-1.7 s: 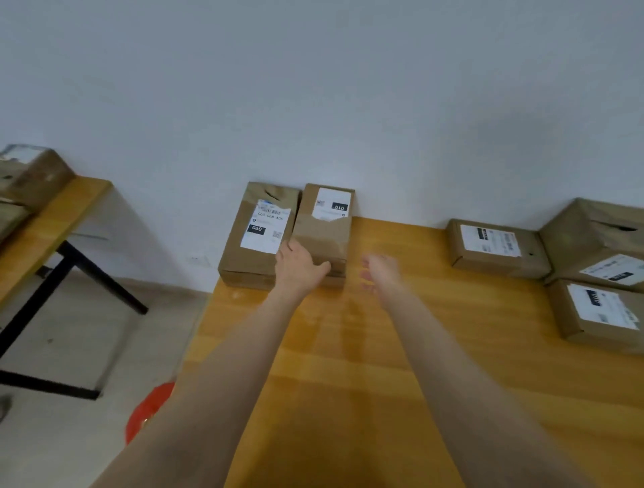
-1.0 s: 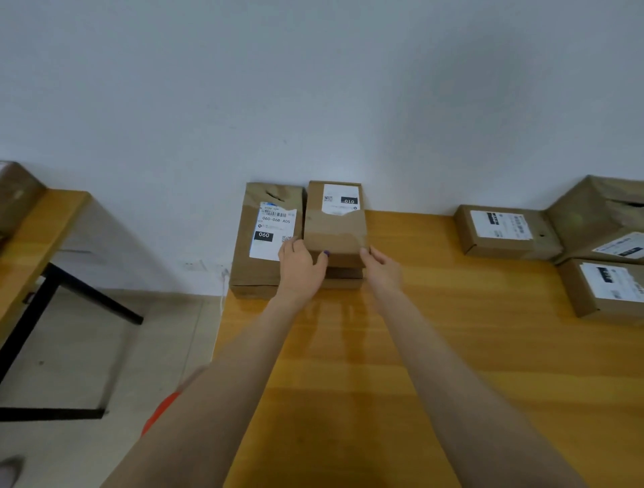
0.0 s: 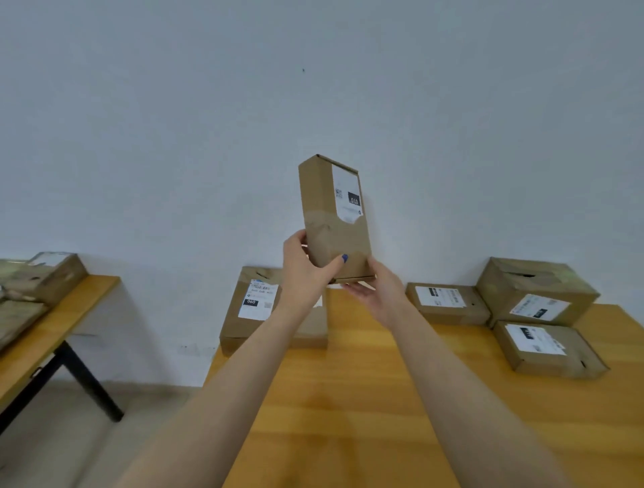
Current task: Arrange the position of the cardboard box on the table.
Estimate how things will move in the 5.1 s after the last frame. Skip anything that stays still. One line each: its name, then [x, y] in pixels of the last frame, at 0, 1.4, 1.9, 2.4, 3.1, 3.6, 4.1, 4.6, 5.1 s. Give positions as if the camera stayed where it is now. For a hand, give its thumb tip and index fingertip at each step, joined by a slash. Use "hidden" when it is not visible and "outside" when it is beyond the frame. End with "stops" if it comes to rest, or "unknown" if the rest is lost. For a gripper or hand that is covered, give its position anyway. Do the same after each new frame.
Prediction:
flat cardboard box with torn white label: [335, 218] [301, 194] [300, 189] [303, 196] [336, 256] [383, 310] [409, 352] [443, 352] [447, 341]
left hand: [348, 254]/[316, 230] [300, 182]/[303, 187] [279, 189]/[291, 181] [279, 203]/[291, 189] [302, 254]/[298, 248] [336, 311]/[336, 317] [371, 348]/[363, 351] [421, 354]/[406, 354] [427, 348]/[414, 344]
right hand: [364, 258]/[357, 262] [341, 230]/[344, 196] [347, 199]/[370, 183] [350, 209]/[346, 217] [368, 265]/[381, 242] [425, 304]/[439, 308] [461, 362]/[468, 366] [505, 362]/[504, 358] [501, 357]/[503, 340]

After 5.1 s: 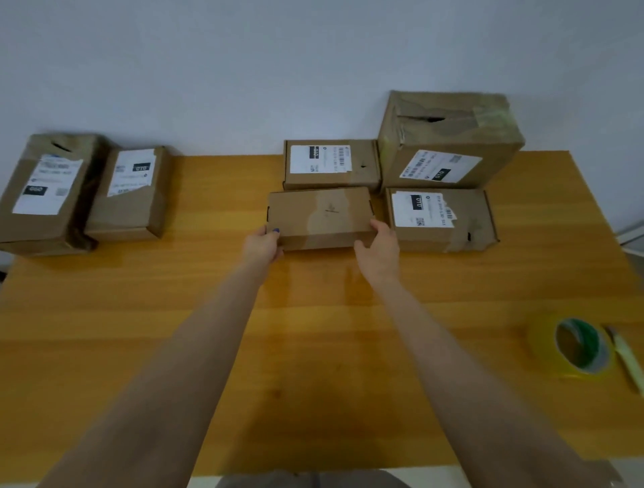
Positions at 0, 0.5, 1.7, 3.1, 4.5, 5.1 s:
flat cardboard box with torn white label: [321, 217] [332, 213] [346, 212] stops
worn thick cardboard box with 060 label: [50, 192] [50, 192] [50, 192] [39, 190] outside [50, 114]
left hand: [275, 233]/[269, 227] [286, 234]/[284, 225] [169, 219]/[161, 210] outside/[3, 222] outside outside
right hand: [359, 241]/[373, 217] [380, 233]/[384, 215] [279, 199]/[280, 181] [35, 220]/[57, 208] outside outside

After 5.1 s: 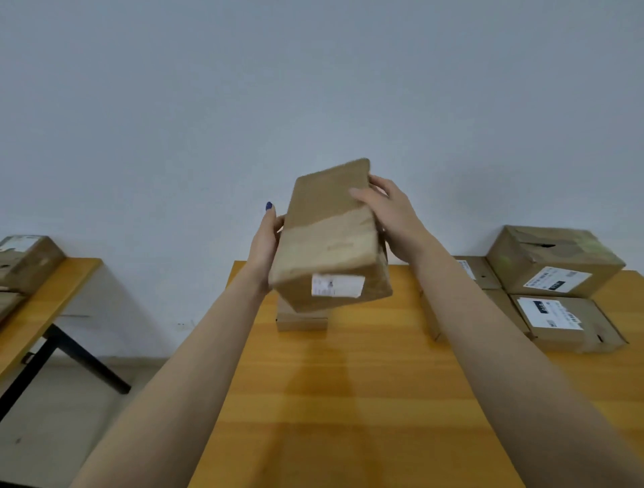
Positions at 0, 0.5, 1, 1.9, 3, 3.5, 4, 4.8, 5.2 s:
worn thick cardboard box with 060 label: [330, 235] [363, 257] [354, 264] [376, 327] [401, 289] stops
flat cardboard box with torn white label: [302, 318] [302, 318] [302, 318] [302, 318] [302, 318] [302, 318] [303, 287] [308, 276] [309, 254]
left hand: [275, 206]/[305, 221] [322, 221]/[340, 237] [318, 267]/[327, 262] [367, 370]/[344, 327] [382, 328]/[377, 315] [372, 332]/[372, 313] [298, 318]/[276, 297] [271, 303]/[259, 288] [261, 275]/[255, 269]
right hand: [352, 187]/[358, 178] [394, 231]/[385, 236] [392, 283]/[384, 246] [396, 345]/[411, 344] [419, 326]/[428, 329] [412, 337]/[411, 340] [323, 317]/[325, 317] [344, 296]/[336, 299] [348, 286]/[328, 293]

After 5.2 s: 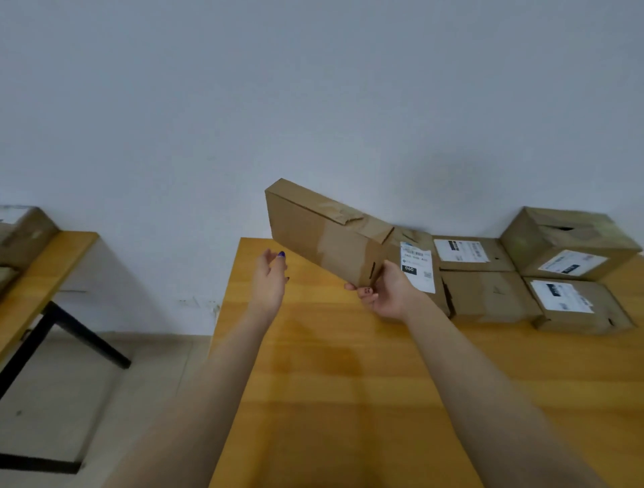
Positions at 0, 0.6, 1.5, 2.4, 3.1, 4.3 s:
flat cardboard box with torn white label: [328, 232] [309, 263] [326, 250] [354, 254] [381, 256] [382, 261]
left hand: [279, 253]/[270, 247] [280, 250]/[267, 266] [300, 288]/[286, 258] [358, 299]/[350, 248] [377, 292]/[378, 251] [412, 343]/[410, 344]
right hand: [370, 267]/[349, 274] [374, 267]/[357, 290] [387, 255]/[364, 276] [356, 256]/[364, 247] [408, 274]/[418, 274] [533, 344]/[515, 362]

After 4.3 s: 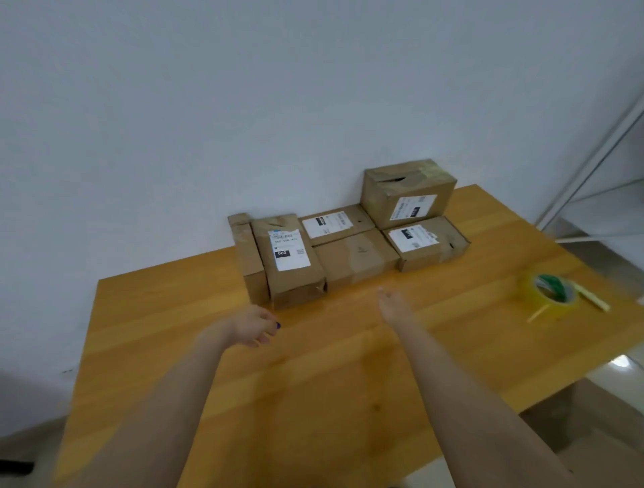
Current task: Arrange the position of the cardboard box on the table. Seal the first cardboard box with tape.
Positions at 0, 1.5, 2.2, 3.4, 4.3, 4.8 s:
flat cardboard box with label and small hole: [426, 242] [462, 245] [442, 316] [449, 333] [456, 335] [456, 335]
left hand: [275, 325]/[278, 327] [447, 262]/[430, 264] [414, 334]/[401, 344] [450, 367]/[435, 345] [524, 316]/[501, 296] [567, 311]/[558, 299]
right hand: [380, 287]/[375, 307] [499, 236]/[494, 239] [482, 302]/[480, 292] [481, 341]/[477, 332] [598, 299]/[587, 295] [605, 297]/[591, 294]

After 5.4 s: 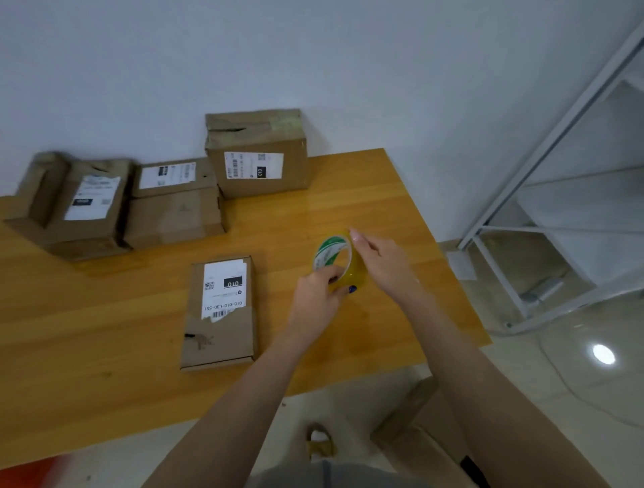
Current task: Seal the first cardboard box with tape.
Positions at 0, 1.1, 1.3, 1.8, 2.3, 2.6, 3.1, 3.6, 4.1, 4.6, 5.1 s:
yellowish packing tape roll: [339, 264] [121, 268] [81, 272] [91, 283] [105, 276] [112, 277] [104, 288] [102, 306] [104, 306] stops
left hand: [346, 284]/[345, 271] [121, 264]/[133, 266] [98, 276]/[111, 275] [109, 292]/[110, 280] [122, 289]/[125, 274] [124, 285]/[128, 281] [116, 294]/[122, 284] [113, 301]/[123, 295] [111, 289]/[122, 297] [104, 291]/[123, 288] [110, 285]/[118, 293]
right hand: [352, 231]/[345, 230] [123, 216]/[128, 226] [108, 244]/[105, 244] [120, 262]/[131, 252] [132, 265]/[152, 263] [135, 250]/[156, 263] [118, 263]/[126, 268] [110, 272]/[122, 250] [120, 254]/[132, 249] [132, 261]/[153, 247] [147, 264]/[171, 251]

